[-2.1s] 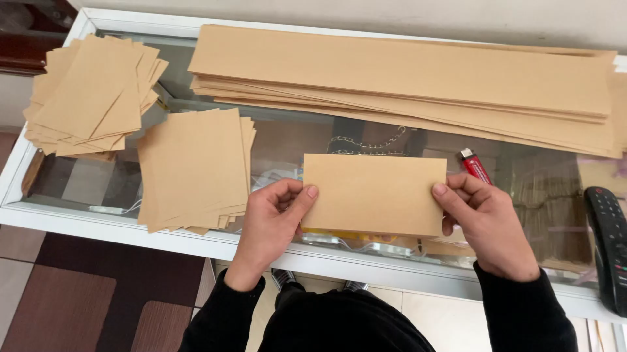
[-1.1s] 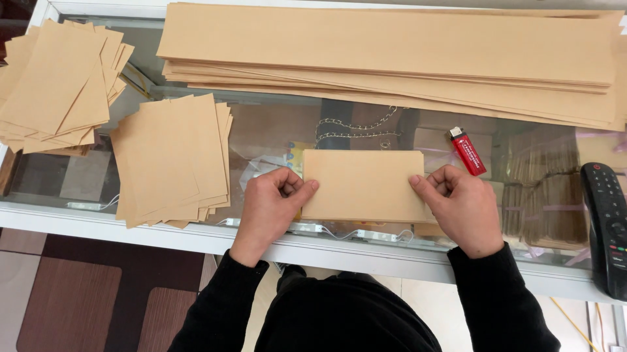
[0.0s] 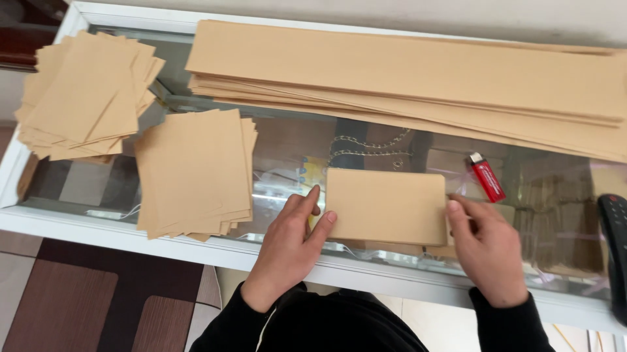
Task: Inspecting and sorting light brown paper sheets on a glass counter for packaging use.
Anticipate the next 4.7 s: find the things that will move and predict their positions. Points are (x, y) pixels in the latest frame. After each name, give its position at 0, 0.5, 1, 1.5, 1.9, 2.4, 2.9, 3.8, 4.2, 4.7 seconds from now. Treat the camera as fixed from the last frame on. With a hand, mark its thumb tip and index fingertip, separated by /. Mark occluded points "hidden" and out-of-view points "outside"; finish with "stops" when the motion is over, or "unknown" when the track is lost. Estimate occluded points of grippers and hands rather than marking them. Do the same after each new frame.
light brown paper sheet: (206, 165) (206, 165) (200, 162) (206, 194) (270, 190) (375, 188) (392, 201) stops
left hand: (330, 214)/(319, 188) (217, 219)/(200, 177) (189, 208)/(192, 199) (203, 210)/(213, 190) (215, 197)/(213, 206) (314, 187)/(307, 201) (339, 197)/(326, 205) (331, 190)/(320, 197) (343, 212)/(324, 184) (238, 216)/(217, 172)
right hand: (452, 208)/(450, 198) (345, 194)/(338, 177) (225, 200)/(231, 179) (254, 193)/(247, 187) (317, 180)/(305, 184) (439, 187)/(436, 196) (443, 203)/(450, 217) (457, 202)/(456, 200) (449, 215)/(452, 200) (361, 186)/(355, 164)

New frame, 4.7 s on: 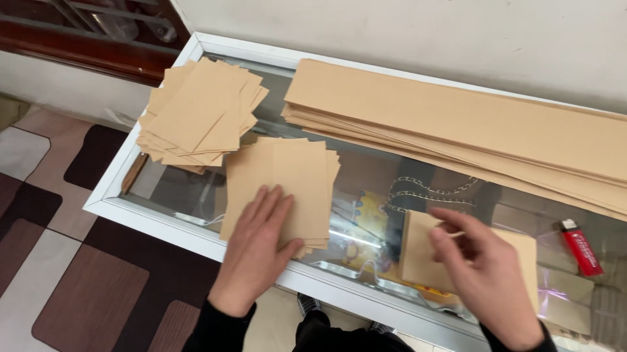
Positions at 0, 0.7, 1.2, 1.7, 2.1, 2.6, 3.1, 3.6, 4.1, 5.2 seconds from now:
light brown paper sheet: (297, 192) (263, 197) (280, 224) (400, 237) (464, 251) (457, 253) (457, 256) (461, 261) stops
light brown paper sheet: hidden hidden hidden hidden (280, 188) (280, 188) (280, 188) (280, 188) (280, 188) (272, 208)
left hand: (302, 241)/(291, 195) (217, 209)/(220, 200) (227, 197)/(232, 195) (339, 222)/(331, 239) (401, 235)/(389, 245) (401, 237)/(390, 245) (398, 239)/(387, 245) (384, 233)/(378, 239) (384, 249)/(379, 222) (225, 231)/(225, 222)
right hand: (434, 236)/(428, 213) (330, 196)/(351, 158) (332, 213)/(325, 218) (462, 241)/(458, 251) (518, 260)/(531, 286) (507, 264)/(511, 281) (504, 267)/(512, 285) (528, 271)/(519, 274) (544, 277)/(533, 266) (359, 192)/(355, 170)

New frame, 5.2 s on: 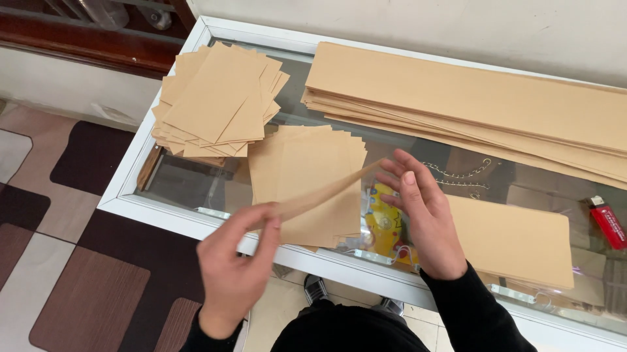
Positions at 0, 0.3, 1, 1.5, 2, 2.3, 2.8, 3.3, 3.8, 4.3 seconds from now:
light brown paper sheet: (318, 196) (323, 203) (464, 218) (497, 234) (493, 234) (492, 240) (504, 238) stops
left hand: (275, 221)/(274, 212) (270, 209)/(269, 201) (401, 213)/(391, 224) (443, 226)/(426, 237) (438, 228)/(421, 238) (435, 235)/(417, 237) (451, 244)/(428, 219) (328, 242)/(323, 193) (322, 239)/(302, 192) (324, 238)/(317, 205)
right hand: (409, 175)/(394, 153) (376, 196)/(366, 195) (523, 222)/(523, 234) (543, 240)/(558, 266) (532, 242)/(550, 267) (531, 250)/(548, 261) (553, 251)/(542, 238) (504, 214)/(496, 199) (346, 213)/(344, 196) (359, 199)/(346, 198)

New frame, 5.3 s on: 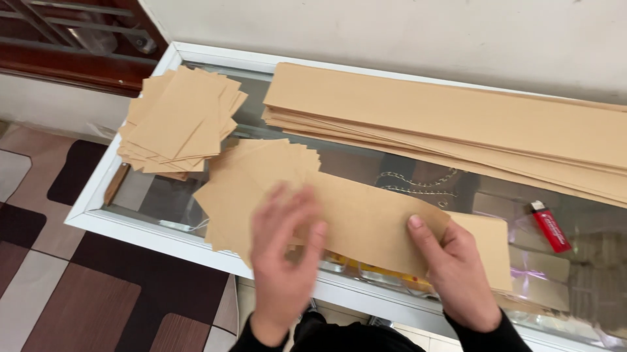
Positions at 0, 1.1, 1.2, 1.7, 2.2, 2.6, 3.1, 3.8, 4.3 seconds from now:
light brown paper sheet: (372, 223) (442, 237) stops
light brown paper sheet: hidden (243, 204) (243, 204) (243, 204) (243, 204) (243, 204) (243, 204) (260, 209) (337, 225)
left hand: (320, 224)/(321, 210) (385, 232)/(371, 239) (384, 234)/(370, 241) (386, 238)/(370, 245) (383, 243)/(373, 228) (379, 246)/(370, 227) (285, 242)/(262, 196) (188, 201)/(206, 205) (278, 215)/(277, 223)
right hand: (413, 222)/(399, 219) (487, 245)/(490, 259) (485, 245)/(490, 261) (477, 248)/(489, 266) (491, 247)/(491, 240) (485, 248)/(489, 243) (377, 216)/(370, 210) (298, 205)/(299, 181) (389, 220)/(383, 228)

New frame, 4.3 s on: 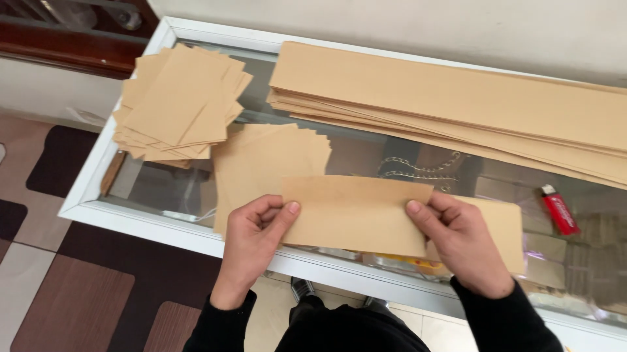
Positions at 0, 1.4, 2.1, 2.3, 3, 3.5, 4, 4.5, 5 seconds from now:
light brown paper sheet: (356, 215) (455, 227) (469, 231) (469, 231) (469, 231) (469, 231) (469, 231) hidden hidden
light brown paper sheet: hidden (287, 177) (287, 177) (287, 177) (272, 188) (287, 205) (368, 206) (462, 223) (458, 227)
left hand: (297, 206)/(295, 215) (404, 222)/(387, 231) (399, 235)/(384, 204) (338, 217)/(321, 185) (287, 212)/(290, 216) (238, 195)/(206, 162) (309, 201)/(309, 209) (403, 216)/(393, 228) (402, 221)/(387, 234)
right hand: (411, 208)/(403, 217) (494, 225)/(506, 240) (518, 230)/(512, 233) (530, 216)/(529, 234) (313, 224)/(310, 197) (325, 205)/(313, 222) (422, 197)/(410, 196) (513, 224)/(517, 240) (501, 229)/(509, 248)

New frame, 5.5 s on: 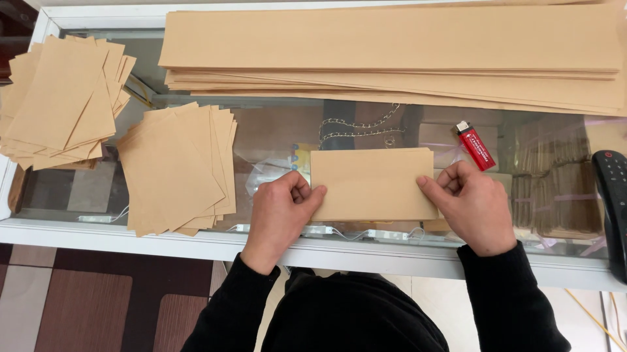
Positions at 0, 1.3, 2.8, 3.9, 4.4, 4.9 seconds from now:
light brown paper sheet: (176, 167) (176, 167) (204, 165) (351, 177) (376, 177) (377, 179)
left hand: (322, 190)/(303, 203) (298, 182)/(272, 141) (167, 215)/(179, 215) (274, 179)/(269, 192) (321, 179)/(312, 190) (324, 182)/(314, 191)
right hand: (422, 179)/(444, 194) (488, 171)/(472, 136) (206, 206)/(216, 178) (403, 167)/(415, 183) (433, 171)/(440, 185) (429, 173)/(440, 188)

